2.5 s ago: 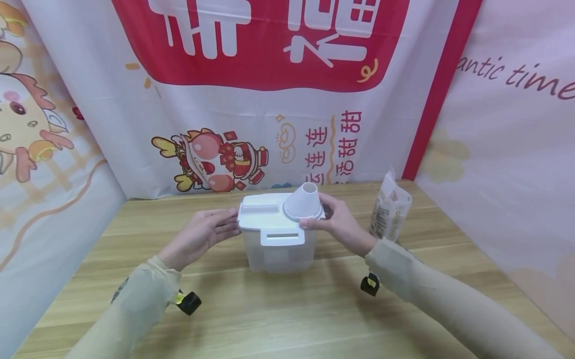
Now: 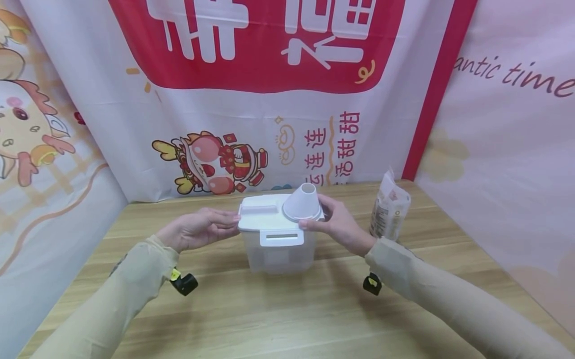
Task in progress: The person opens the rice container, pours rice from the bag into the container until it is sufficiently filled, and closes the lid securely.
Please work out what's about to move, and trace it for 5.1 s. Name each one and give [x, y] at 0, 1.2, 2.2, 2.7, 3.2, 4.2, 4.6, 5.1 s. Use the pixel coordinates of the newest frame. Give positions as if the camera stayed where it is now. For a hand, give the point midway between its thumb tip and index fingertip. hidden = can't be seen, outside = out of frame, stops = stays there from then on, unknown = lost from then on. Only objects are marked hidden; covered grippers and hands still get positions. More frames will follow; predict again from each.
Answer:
left hand: [237, 215] [236, 214] [234, 212] [234, 212] [234, 213] [250, 202] [265, 211] [264, 212]
right hand: [297, 209] [297, 209] [297, 209] [297, 209] [297, 209] [296, 209] [296, 209] [323, 189]

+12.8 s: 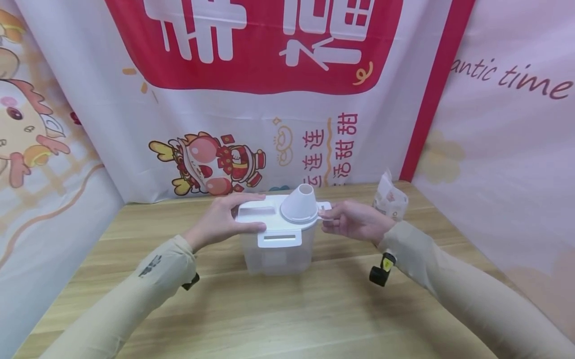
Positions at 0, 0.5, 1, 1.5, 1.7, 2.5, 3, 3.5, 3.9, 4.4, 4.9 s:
right hand: [314, 211] [315, 210] [316, 210] [318, 211] [324, 212] [324, 227] [315, 228] [312, 228] [310, 229] [306, 231] [297, 231]

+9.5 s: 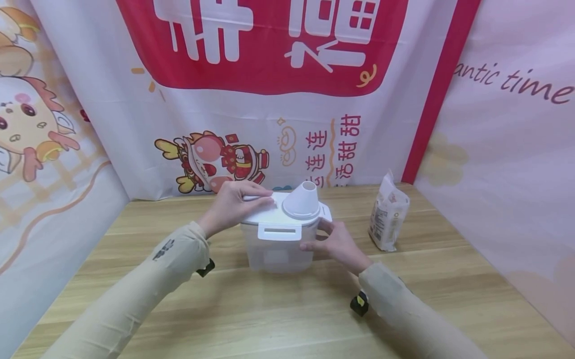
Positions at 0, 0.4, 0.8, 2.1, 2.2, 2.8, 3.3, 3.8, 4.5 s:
clear plastic rice container: [281, 248] [280, 248] [280, 248] [280, 245] [281, 244] [281, 243] [280, 239] stops
white container lid with spout: [280, 209] [280, 209] [280, 209] [278, 205] [278, 204] [276, 200] [265, 189] [238, 181] [203, 189]
left hand: [268, 198] [267, 197] [267, 197] [264, 193] [263, 193] [260, 189] [248, 180] [220, 172] [188, 182]

